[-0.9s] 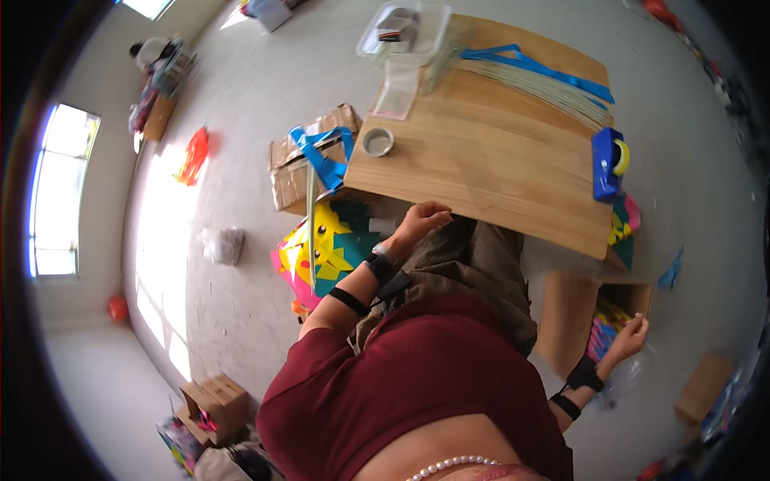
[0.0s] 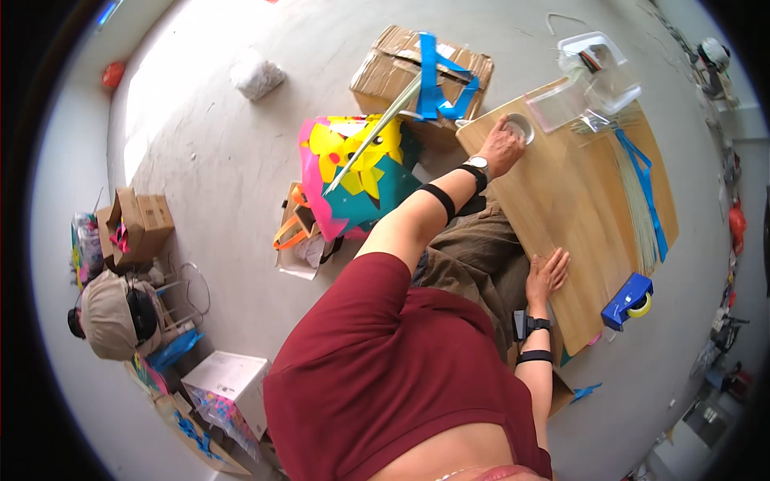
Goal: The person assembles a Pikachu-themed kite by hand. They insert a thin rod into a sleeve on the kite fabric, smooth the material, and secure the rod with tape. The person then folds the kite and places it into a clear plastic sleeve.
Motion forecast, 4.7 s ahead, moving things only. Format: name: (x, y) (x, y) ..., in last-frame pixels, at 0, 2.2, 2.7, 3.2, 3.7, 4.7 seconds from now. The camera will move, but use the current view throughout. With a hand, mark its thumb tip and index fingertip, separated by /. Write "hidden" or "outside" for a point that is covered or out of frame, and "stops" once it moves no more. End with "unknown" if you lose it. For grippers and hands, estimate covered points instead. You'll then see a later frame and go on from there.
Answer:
Pikachu kite sheet: (359, 171) (626, 187) (630, 172) (545, 189) (571, 224) (574, 227)
left hand: (514, 146)/(514, 142) (690, 162)/(676, 174) (641, 108)/(647, 93) (466, 133)/(481, 127) (474, 184)/(470, 179) (501, 221)/(495, 222)
right hand: (535, 257)/(563, 250) (561, 220)/(557, 208) (590, 251)/(562, 228) (574, 241)/(572, 240) (557, 265)/(569, 260) (522, 255)/(540, 243)

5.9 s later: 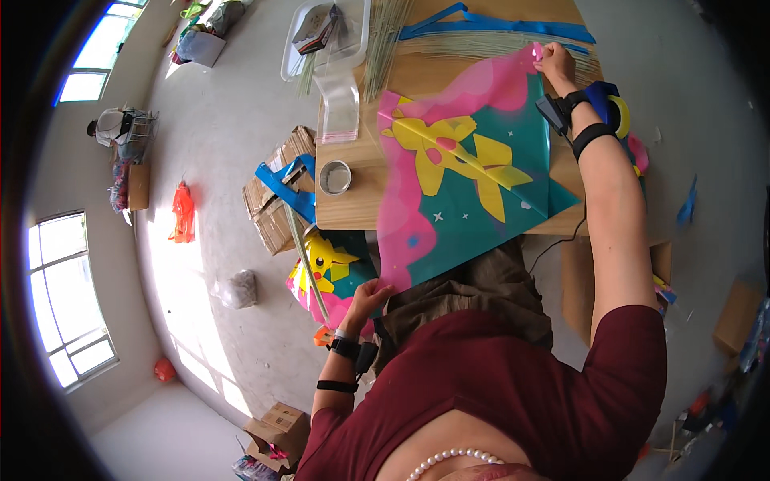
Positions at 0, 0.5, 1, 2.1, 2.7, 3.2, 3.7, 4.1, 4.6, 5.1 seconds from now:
Pikachu kite sheet: (464, 162) (463, 147) (474, 149) (479, 186) (478, 165) (479, 164) (478, 166) (479, 173) stops
left hand: (393, 287)/(393, 289) (391, 306)/(390, 308) (397, 305)/(397, 305) (452, 316)/(447, 318) (446, 249)/(439, 238) (468, 264)/(468, 249) (488, 237)/(487, 234) (461, 198)/(467, 176) (464, 198)/(461, 165) (462, 200)/(459, 162)
right hand: (540, 49)/(539, 51) (537, 21)/(544, 20) (534, 55)/(536, 40) (511, 292)/(486, 281) (499, 296)/(477, 267) (500, 243)/(487, 222) (488, 200)/(490, 177) (493, 214)/(487, 193) (493, 215)/(488, 193) (511, 195)/(523, 168)

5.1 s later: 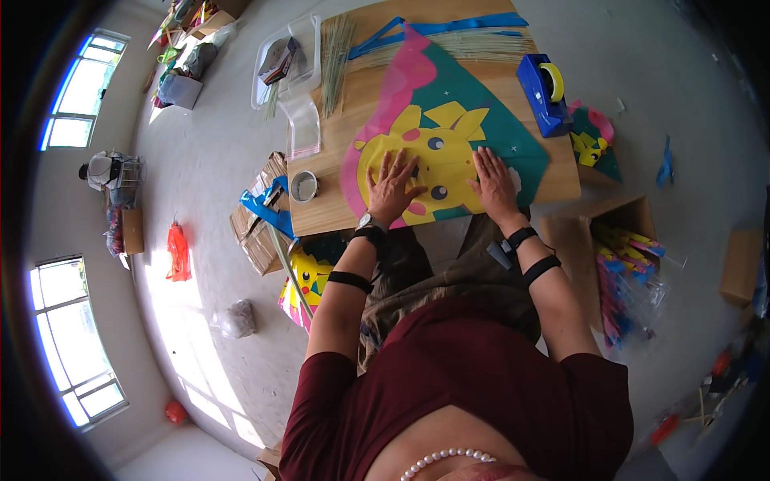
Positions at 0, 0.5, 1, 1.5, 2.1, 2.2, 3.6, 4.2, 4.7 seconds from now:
left hand: (424, 192)/(416, 157) (421, 193)/(409, 154) (393, 201)/(370, 153) (467, 182)/(471, 164) (475, 179)/(476, 163) (477, 177)/(476, 161) (479, 177)/(474, 152) unknown
right hand: (470, 179)/(476, 151) (480, 184)/(506, 141) (513, 179)/(549, 143) (490, 182)/(491, 163) (489, 175)/(487, 158) (489, 174)/(488, 157) (520, 168)/(533, 147) (516, 171)/(527, 148) (477, 178)/(480, 153)

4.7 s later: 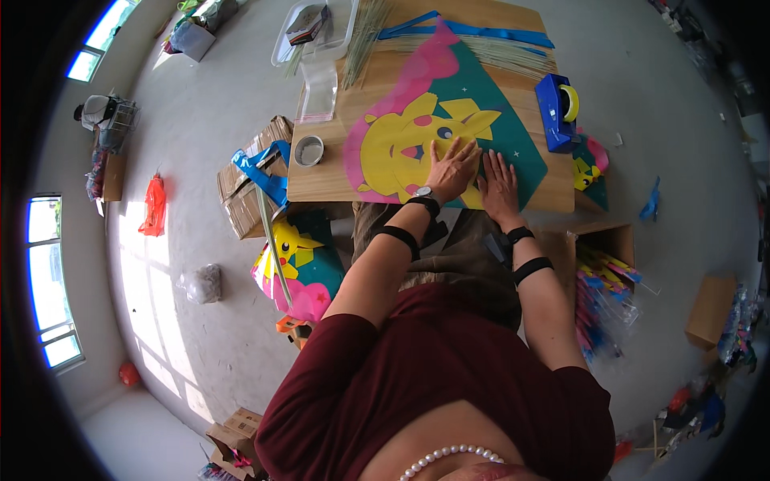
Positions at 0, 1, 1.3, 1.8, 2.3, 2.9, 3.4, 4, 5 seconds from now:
thin pale kite rod: hidden hidden hidden hidden hidden hidden hidden (502, 51) (453, 131)
left hand: (470, 173)/(479, 151) (372, 172)/(375, 151) (366, 173)/(358, 150) (435, 172)/(431, 146) (462, 184)/(459, 156) (399, 131)/(388, 115) (487, 73)/(488, 73) (493, 49)/(502, 46) (433, 137)/(429, 136)
right hand: (478, 177)/(485, 154) (476, 179)/(485, 153) (499, 182)/(518, 155) (479, 176)/(494, 150) (472, 183)/(473, 157) (473, 187)/(475, 159) unknown

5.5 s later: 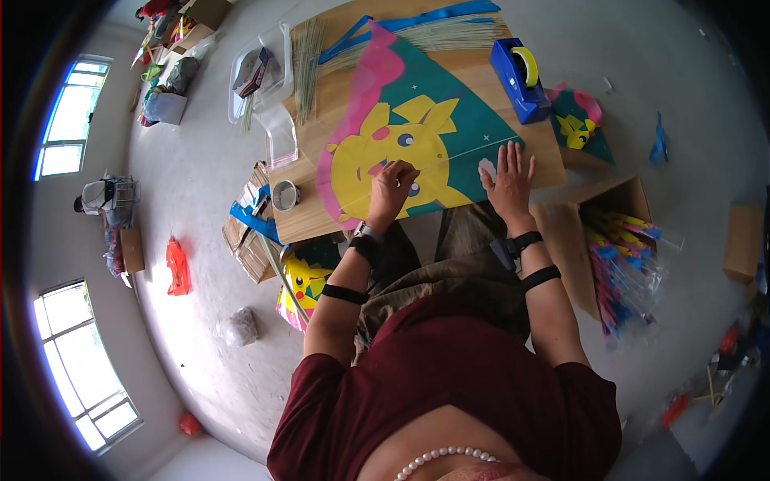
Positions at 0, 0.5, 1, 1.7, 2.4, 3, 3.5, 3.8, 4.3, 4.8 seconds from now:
left hand: (416, 174)/(411, 172) (428, 167)/(415, 168) (436, 163)/(420, 164) (439, 162)/(421, 165) (439, 162)/(421, 165) (439, 161)/(421, 164) (436, 162)/(424, 162) (428, 160)/(427, 156) (440, 158)/(439, 155) (438, 158)/(435, 156)
right hand: (483, 169)/(505, 146) (522, 170)/(533, 153) (522, 170)/(531, 154) (513, 167)/(520, 145) unknown

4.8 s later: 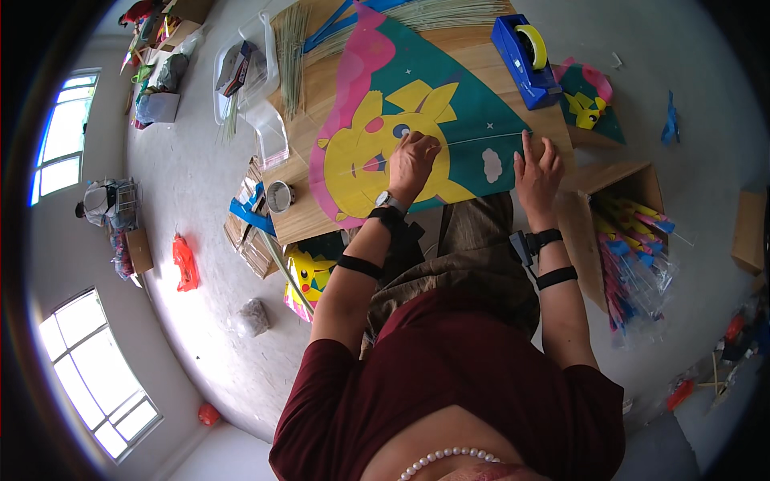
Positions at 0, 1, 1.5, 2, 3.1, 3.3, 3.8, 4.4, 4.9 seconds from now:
thin pale kite rod: (428, 147) (417, 153) (414, 153) (415, 153) stops
strip of clear tape: hidden hidden hidden hidden hidden hidden hidden (550, 70) (583, 168)
left hand: (437, 148)/(435, 146) (351, 190)/(346, 172) (407, 190)/(396, 162) (407, 189)/(397, 162) (424, 190)/(419, 166) (449, 195)/(451, 172) (517, 164)/(521, 148) (534, 82)/(552, 99) (527, 84)/(545, 98)
right hand: (518, 154)/(526, 131) (521, 154)/(527, 131) (521, 152)/(527, 130) (522, 152)/(530, 128) (521, 152)/(538, 130) (522, 151)/(542, 131) (564, 93)/(569, 84) (551, 78)/(553, 85) (611, 252)/(606, 251)

